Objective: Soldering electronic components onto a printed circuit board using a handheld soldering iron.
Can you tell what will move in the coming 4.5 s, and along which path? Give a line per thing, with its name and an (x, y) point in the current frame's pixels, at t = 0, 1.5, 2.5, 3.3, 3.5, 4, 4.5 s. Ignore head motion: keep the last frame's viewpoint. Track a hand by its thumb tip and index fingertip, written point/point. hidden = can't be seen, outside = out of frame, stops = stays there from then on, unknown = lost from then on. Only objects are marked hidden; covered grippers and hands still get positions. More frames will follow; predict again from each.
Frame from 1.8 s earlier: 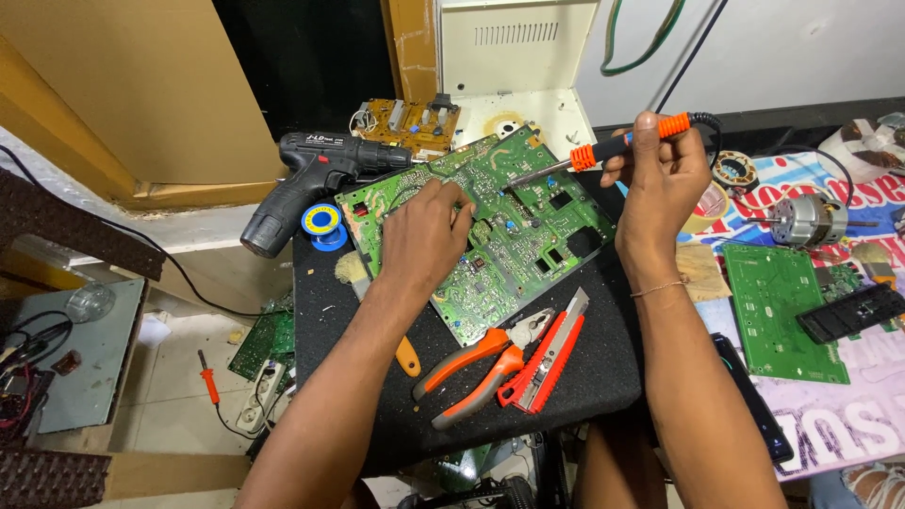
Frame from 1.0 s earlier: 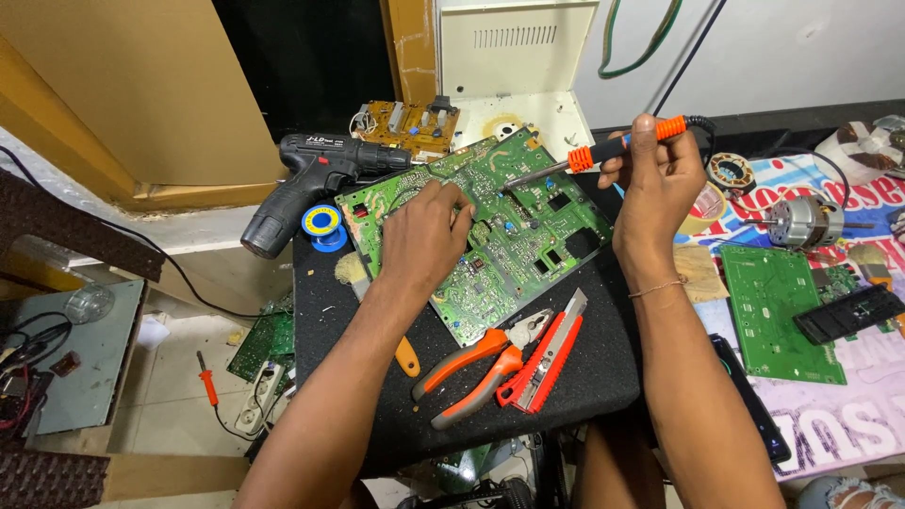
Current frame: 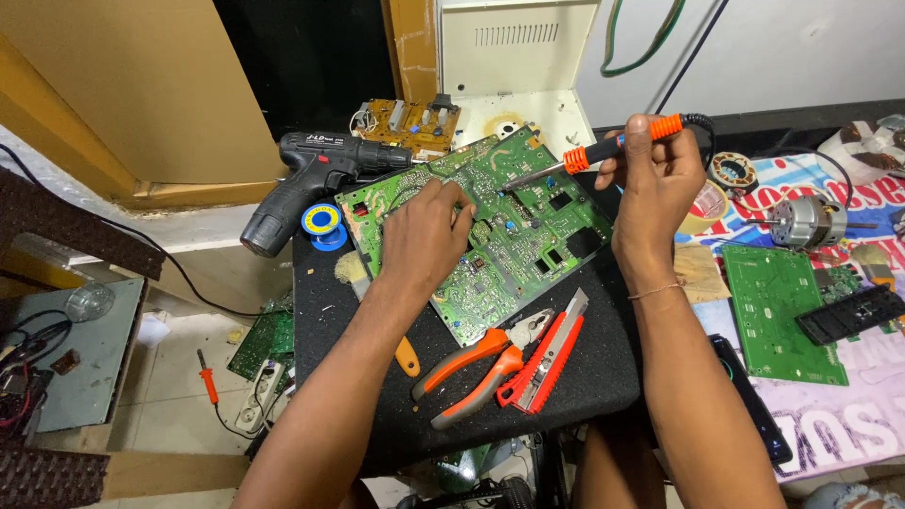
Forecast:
orange and black soldering iron: (601, 151) (600, 152) (593, 156) (588, 160) (589, 162) (586, 165) (586, 169)
right hand: (639, 116)/(639, 125) (637, 120)/(637, 124) (629, 123)/(633, 123) (617, 131)/(623, 131) (616, 133)/(623, 130) (610, 138)/(620, 137) (615, 137)/(627, 145)

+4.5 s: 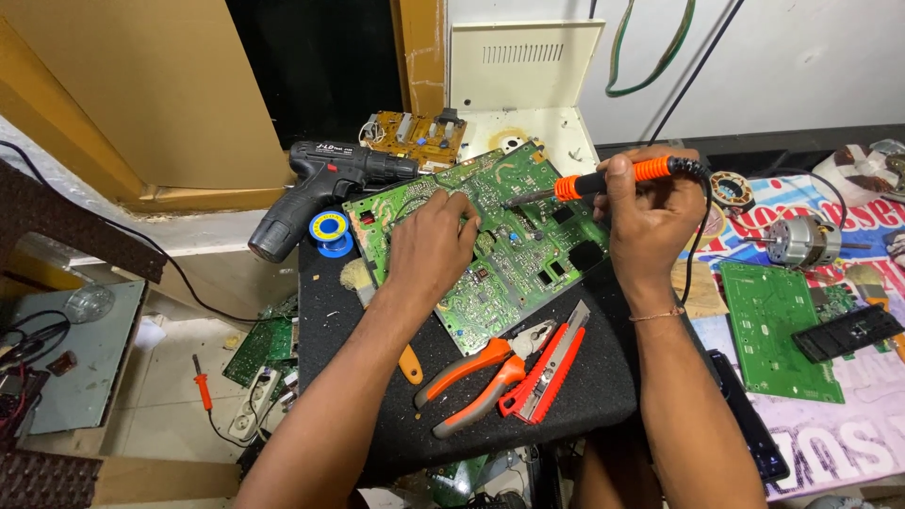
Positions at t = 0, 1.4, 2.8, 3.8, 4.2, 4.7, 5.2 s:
orange and black soldering iron: (591, 184) (617, 170) (639, 174) (638, 171) (640, 172) stops
left hand: (474, 222)/(469, 225) (489, 217)/(485, 215) (513, 217)/(484, 213) (505, 218)/(491, 204) (497, 210)/(501, 208) (500, 211)/(498, 213) (496, 206)/(488, 212)
right hand: (619, 154)/(631, 162) (651, 142)/(652, 152) (672, 146)/(675, 151) (672, 147)/(676, 151) (674, 145)/(676, 151) (685, 146)/(687, 151) (685, 146)/(687, 150)

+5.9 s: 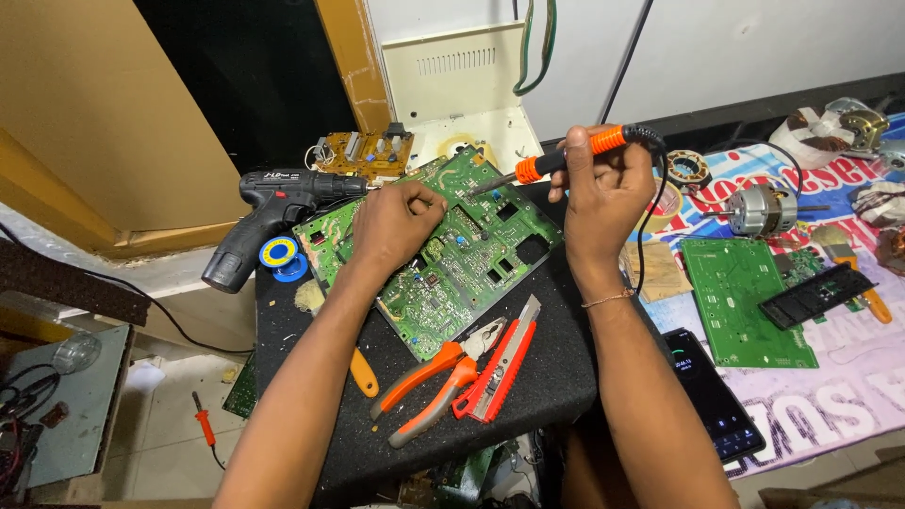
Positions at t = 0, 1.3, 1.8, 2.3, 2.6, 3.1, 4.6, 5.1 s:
orange and black soldering iron: (550, 163) (529, 166) (527, 167) stops
right hand: (579, 130)/(584, 135) (552, 135)/(559, 140) (550, 135)/(558, 139) (549, 138)/(559, 141) (546, 139)/(557, 141) (540, 141)/(551, 140) stops

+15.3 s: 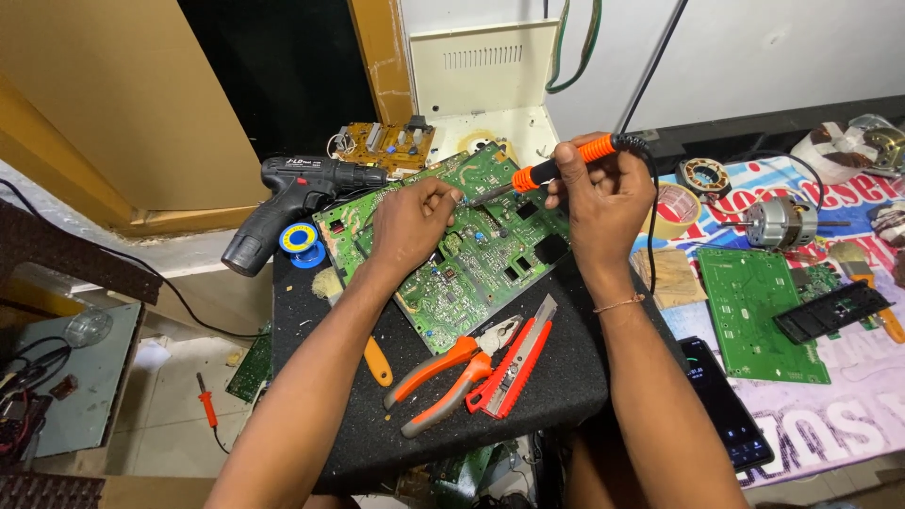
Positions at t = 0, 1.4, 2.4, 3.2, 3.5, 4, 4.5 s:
orange and black soldering iron: (543, 171) (546, 171) (552, 168) (572, 162) (572, 161) (571, 161) (583, 159)
right hand: (562, 145)/(573, 144) (565, 145)/(575, 146) (574, 140)/(583, 141) (605, 132)/(608, 139) (605, 131)/(608, 139) (604, 132)/(607, 139) (617, 128)/(621, 138)

